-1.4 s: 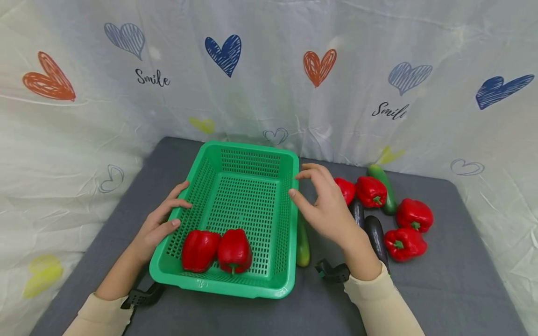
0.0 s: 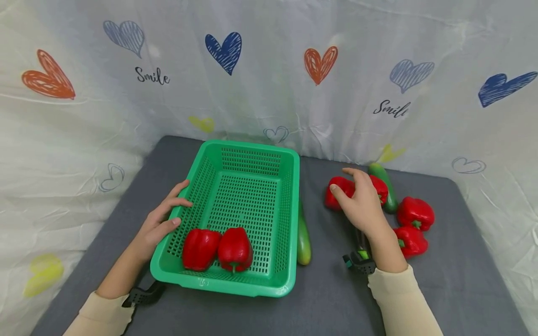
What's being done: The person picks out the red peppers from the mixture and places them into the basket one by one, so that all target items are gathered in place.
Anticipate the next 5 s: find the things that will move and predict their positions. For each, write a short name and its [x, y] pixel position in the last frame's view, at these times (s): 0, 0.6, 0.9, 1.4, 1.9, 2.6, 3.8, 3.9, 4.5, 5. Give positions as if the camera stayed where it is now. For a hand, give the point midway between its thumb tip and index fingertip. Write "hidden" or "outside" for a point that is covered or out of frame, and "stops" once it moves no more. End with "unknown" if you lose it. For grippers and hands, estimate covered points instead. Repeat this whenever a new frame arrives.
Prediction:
right hand: [337, 178] [339, 179] [338, 181] [336, 185] [335, 184] [329, 188] [329, 186] [329, 186] [328, 182] [327, 180]

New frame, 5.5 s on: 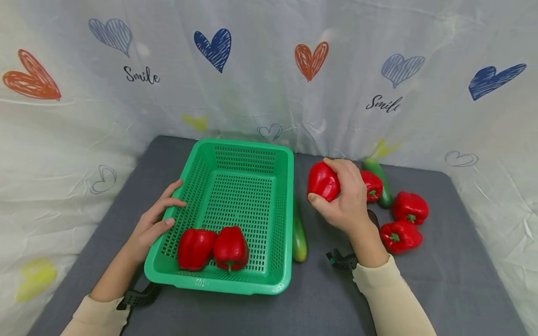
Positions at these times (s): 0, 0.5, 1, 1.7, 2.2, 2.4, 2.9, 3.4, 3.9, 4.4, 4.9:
red bell pepper: [324, 182] [312, 178] [294, 176] [277, 164] [264, 160] [257, 159] [242, 157] [221, 167] [209, 175] [207, 181] [209, 194]
right hand: [317, 176] [304, 173] [287, 172] [272, 162] [256, 158] [248, 157] [231, 155] [211, 166] [199, 175] [199, 181] [200, 194]

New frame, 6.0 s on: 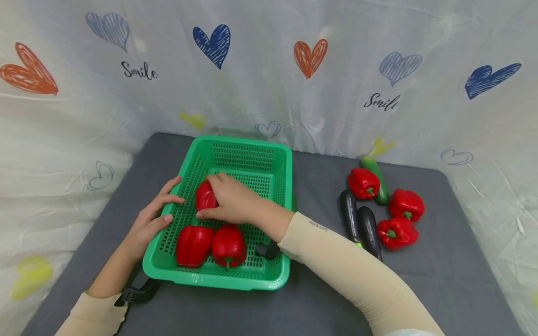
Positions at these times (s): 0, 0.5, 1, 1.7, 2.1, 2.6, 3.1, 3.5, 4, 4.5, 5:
right hand: [199, 199] [200, 199] [203, 196] [202, 197] [202, 198] [203, 197] [205, 194] [207, 189] [211, 187] [215, 185] [217, 186]

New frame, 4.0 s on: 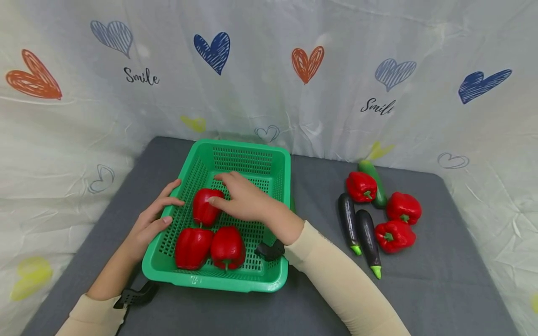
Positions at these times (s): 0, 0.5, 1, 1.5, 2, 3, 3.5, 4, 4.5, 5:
right hand: [210, 189] [214, 187] [216, 189] [218, 186] [219, 186] [224, 188] [225, 192] [231, 195] [238, 197] [248, 199]

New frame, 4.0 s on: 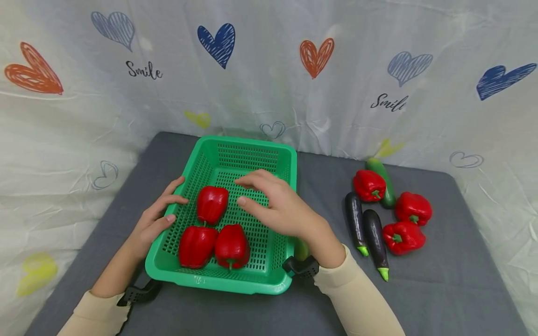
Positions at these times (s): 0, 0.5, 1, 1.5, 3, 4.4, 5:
right hand: [235, 194] [243, 197] [253, 198] [261, 200] [312, 203] [345, 203] [359, 206]

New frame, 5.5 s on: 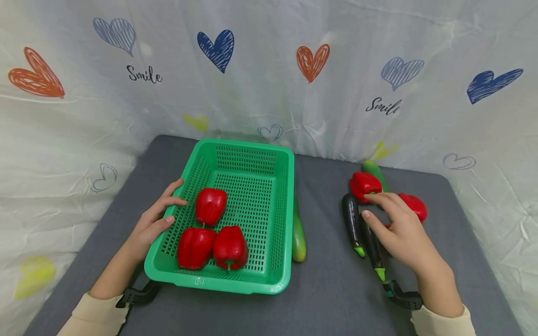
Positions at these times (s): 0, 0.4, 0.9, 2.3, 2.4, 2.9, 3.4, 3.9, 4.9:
right hand: [362, 208] [367, 209] [370, 210] [401, 224] [400, 224] [392, 228] stops

